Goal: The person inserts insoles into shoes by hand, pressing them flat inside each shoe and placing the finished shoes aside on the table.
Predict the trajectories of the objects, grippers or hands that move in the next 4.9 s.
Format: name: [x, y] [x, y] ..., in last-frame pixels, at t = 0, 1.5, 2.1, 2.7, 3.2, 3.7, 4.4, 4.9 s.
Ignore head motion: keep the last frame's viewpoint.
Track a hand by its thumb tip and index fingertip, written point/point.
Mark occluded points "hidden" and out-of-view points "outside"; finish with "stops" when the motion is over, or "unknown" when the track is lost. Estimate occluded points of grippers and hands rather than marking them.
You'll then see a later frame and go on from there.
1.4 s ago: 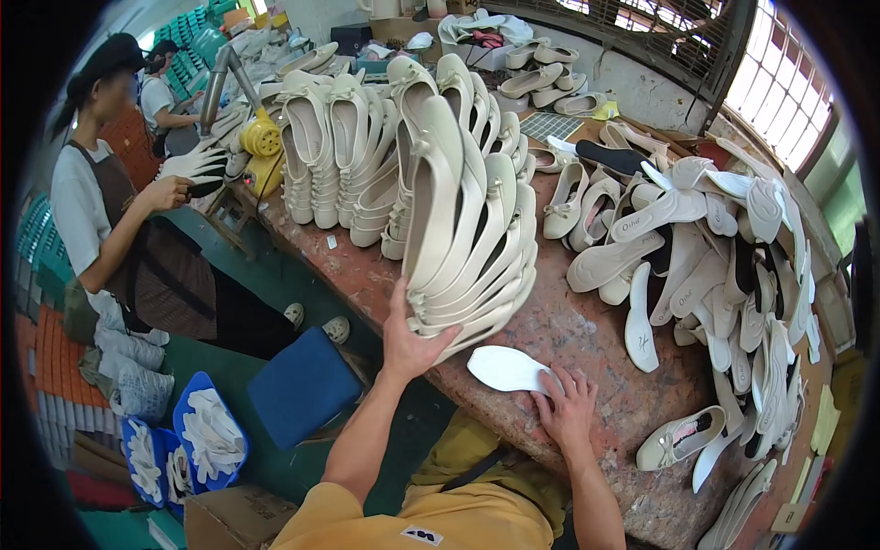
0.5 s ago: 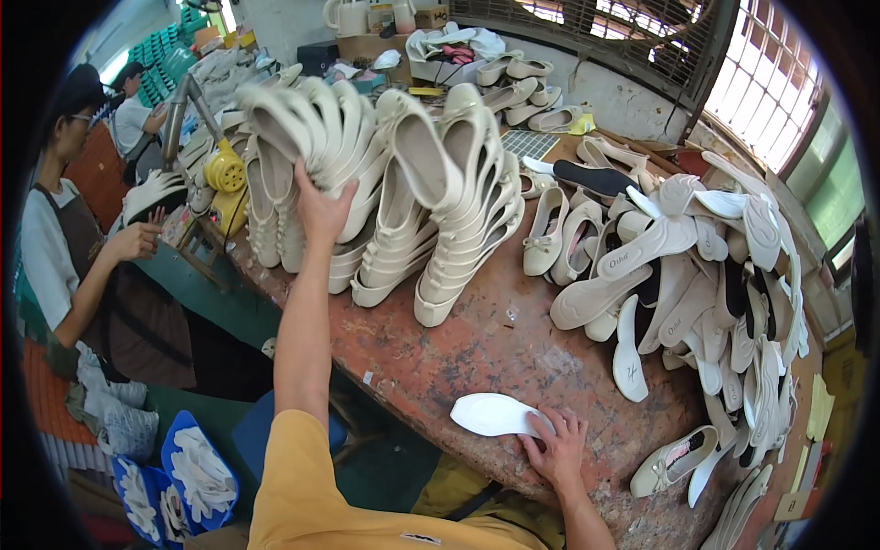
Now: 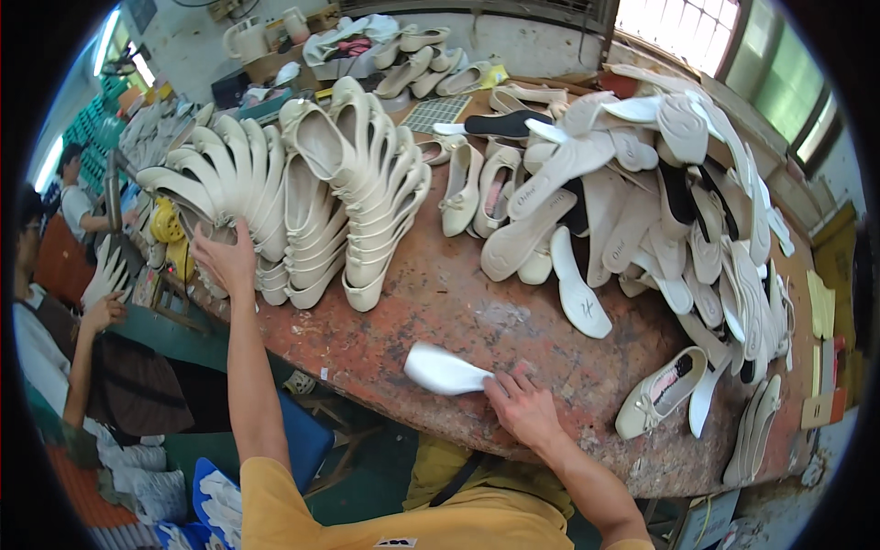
cream flat shoe with bow: hidden [569, 431] [521, 441] [519, 434] [537, 437] [548, 431] [548, 436] [565, 428]
beige insole with white underside: [448, 370] [642, 434] [544, 438] [543, 441] [560, 438] [547, 436] [545, 437] [564, 435]
left hand: [243, 220]/[202, 223] [507, 458]/[498, 448] [497, 452]/[508, 418] [483, 462]/[493, 433] [503, 449]/[541, 425] [487, 474]/[534, 448] [497, 456]/[524, 414] [535, 447]/[583, 421]
right hand: [494, 400]/[491, 382] [656, 418]/[660, 406] [540, 445]/[534, 431] [521, 446]/[518, 429] [575, 449]/[591, 419] [551, 464]/[554, 436] [564, 462]/[585, 414] [595, 459]/[577, 428]

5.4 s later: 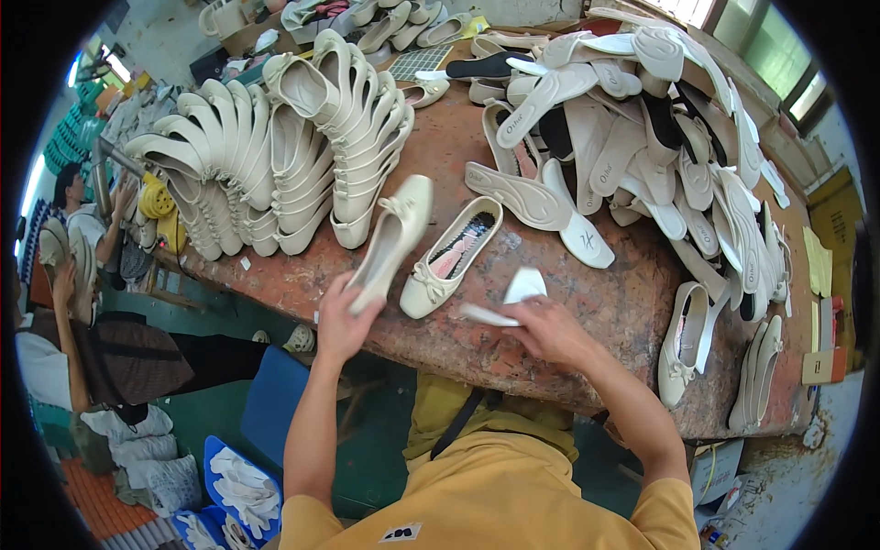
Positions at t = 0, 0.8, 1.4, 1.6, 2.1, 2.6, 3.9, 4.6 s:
cream flat shoe with bow: [392, 241] [419, 235] stops
cream flat shoe with bow: [512, 144] [527, 180] [550, 358] [543, 360] [550, 359] [545, 357] [547, 354] [451, 228]
beige insole with white underside: [509, 300] [591, 337] [632, 325] [578, 357] [536, 359] [552, 359] [543, 355] [433, 240]
left hand: [379, 306]/[370, 291] [536, 204]/[531, 192] [582, 381]/[573, 354] [503, 368]/[506, 344] [494, 374]/[500, 344] [509, 383]/[534, 359] [506, 372]/[525, 316] [410, 285]/[404, 266]
right hand: [516, 340]/[498, 318] [575, 359]/[598, 339] [632, 333]/[643, 324] [582, 377]/[576, 364] [526, 369]/[524, 365] [559, 370]/[560, 338] [569, 389]/[582, 346] [588, 224]/[604, 206]

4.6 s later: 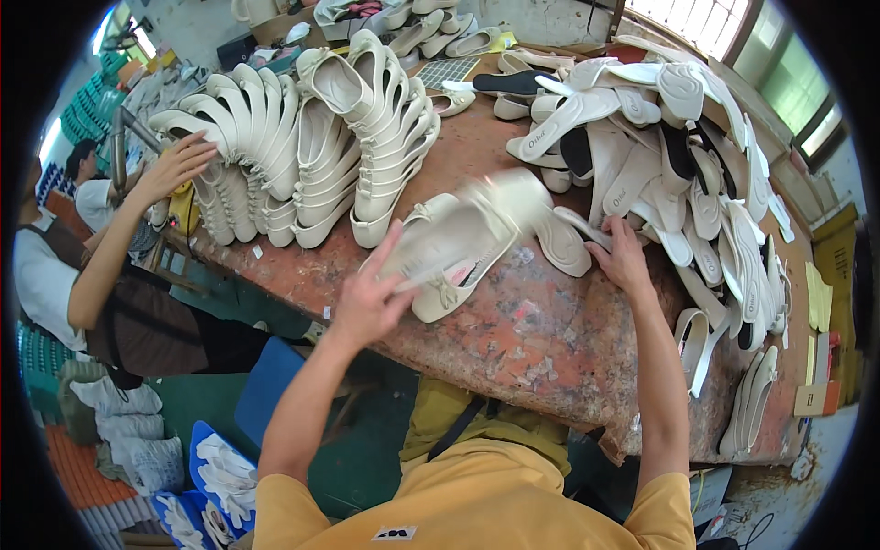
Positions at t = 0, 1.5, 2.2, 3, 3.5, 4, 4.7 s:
cream flat shoe with bow: [461, 236] [412, 234] stops
beige insole with white underside: [443, 247] [397, 242] stops
cream flat shoe with bow: hidden [530, 338] [517, 378] [520, 373] [525, 375] [546, 375] [553, 376]
beige insole with white underside: [588, 228] [652, 368] [578, 372] [547, 373] [552, 372] [548, 377] [562, 377]
left hand: [416, 290]/[412, 271] [507, 378]/[510, 343] [499, 392]/[506, 363] [480, 397]/[482, 375] [496, 395]/[527, 370] [488, 414]/[541, 373] [517, 416]/[568, 384]
right hand: [591, 242]/[607, 225] [617, 370]/[640, 366] [581, 389]/[583, 375] [525, 386]/[524, 370] [570, 390]/[576, 367] [548, 405]/[558, 370] [568, 399]/[590, 346]

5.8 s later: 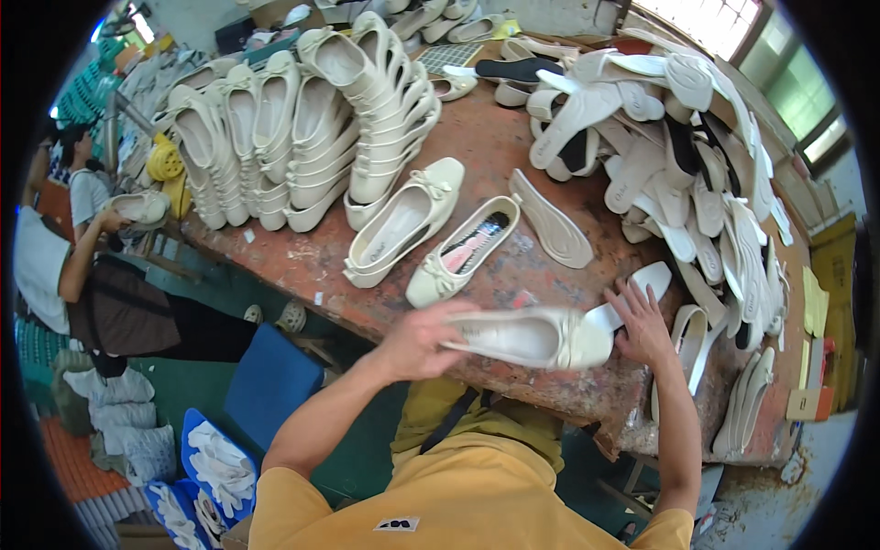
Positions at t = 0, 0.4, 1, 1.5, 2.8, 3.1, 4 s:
cream flat shoe with bow: [529, 338] [392, 188] [409, 200] stops
beige insole with white underside: [509, 340] [385, 198] stops
cream flat shoe with bow: hidden hidden [532, 141] [541, 350] [529, 368] [552, 367] [544, 369]
beige insole with white underside: [630, 298] [621, 329] [615, 335] [664, 351] [547, 370] [530, 363] [541, 371]
left hand: [460, 350]/[467, 337] [379, 242]/[371, 221] [541, 167]/[520, 149] [478, 370]/[485, 356] [491, 389]/[523, 366] [489, 391]/[520, 369] [493, 390]/[531, 360]
right hand: [628, 332]/[612, 289] [612, 316]/[615, 290] [593, 354]/[617, 340] [643, 352]/[662, 342] [552, 381]/[562, 350] [525, 393]/[530, 370] [555, 396]/[580, 347]

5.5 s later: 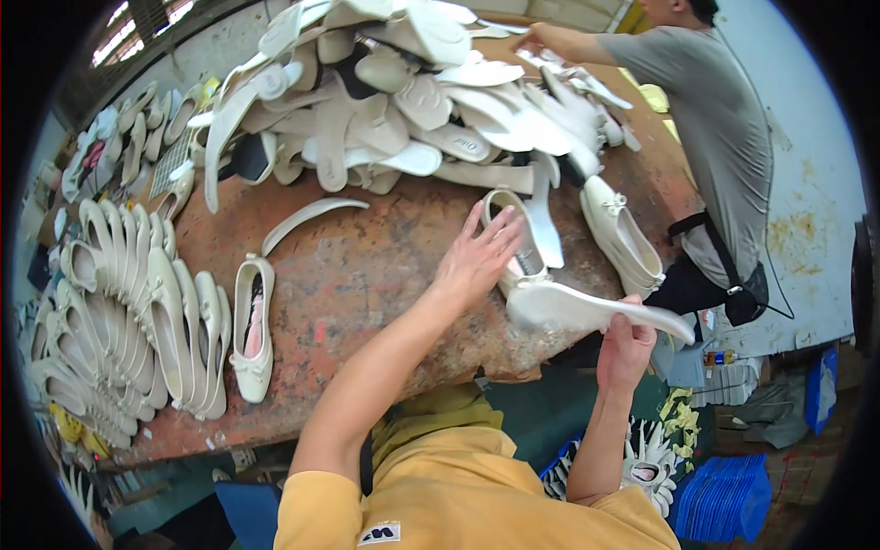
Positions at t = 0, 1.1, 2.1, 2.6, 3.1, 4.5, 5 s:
cream flat shoe with bow: [514, 247] [374, 366] [379, 345] [390, 348] [383, 342] [157, 315] [157, 315]
beige insole with white underside: [598, 309] [389, 361] [378, 345] [392, 351] [385, 345] [155, 329] [155, 329]
beige insole with white underside: hidden hidden hidden hidden hidden [509, 279] [482, 338]
beige insole with white underside: hidden hidden hidden hidden hidden [357, 217] [332, 301]
beige insole with white underside: hidden hidden hidden hidden hidden [398, 218] [368, 313]
left hand: [488, 257]/[512, 238] [356, 410]/[331, 363] [384, 397]/[387, 349] [388, 389]/[402, 337] [362, 383]/[369, 335] [392, 261]/[370, 254] [332, 367]/[313, 368]
right hand: [618, 322]/[624, 303] [383, 385]/[363, 380] [411, 353]/[414, 348] [435, 364]/[423, 296] [445, 353]/[448, 339] [506, 302]/[527, 287] [474, 344]/[489, 323]

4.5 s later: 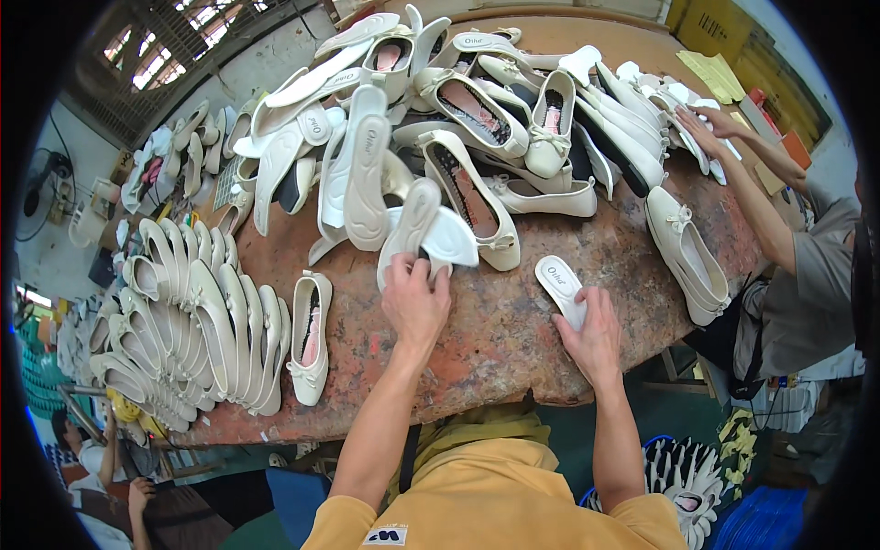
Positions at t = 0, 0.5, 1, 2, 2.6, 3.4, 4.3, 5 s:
cream flat shoe with bow: hidden [385, 338] [432, 380] [423, 387] [430, 386] [440, 380] [415, 396] [268, 338]
beige insole with white underside: [565, 294] [527, 359] [411, 242] [428, 385] [447, 378] [450, 374] [405, 404] [266, 349]
beige insole with white underside: [408, 231] [385, 314] [357, 270] [381, 328] [381, 328] [381, 328] [370, 333] [442, 311]
beige insole with white underside: [447, 234] [410, 333] stops
left hand: [443, 277]/[421, 270] [383, 378]/[364, 379] [392, 411]/[380, 405] [400, 429]/[387, 411] [415, 412]/[432, 377] [443, 422]/[469, 375] [387, 439]/[388, 418] [339, 366]/[318, 349]
right hand: [561, 319]/[584, 303] [524, 364]/[541, 343] [405, 256]/[424, 231] [432, 400]/[421, 389] [477, 379]/[475, 364] [487, 386]/[472, 319] [406, 339]/[392, 320] [477, 308]/[462, 297]

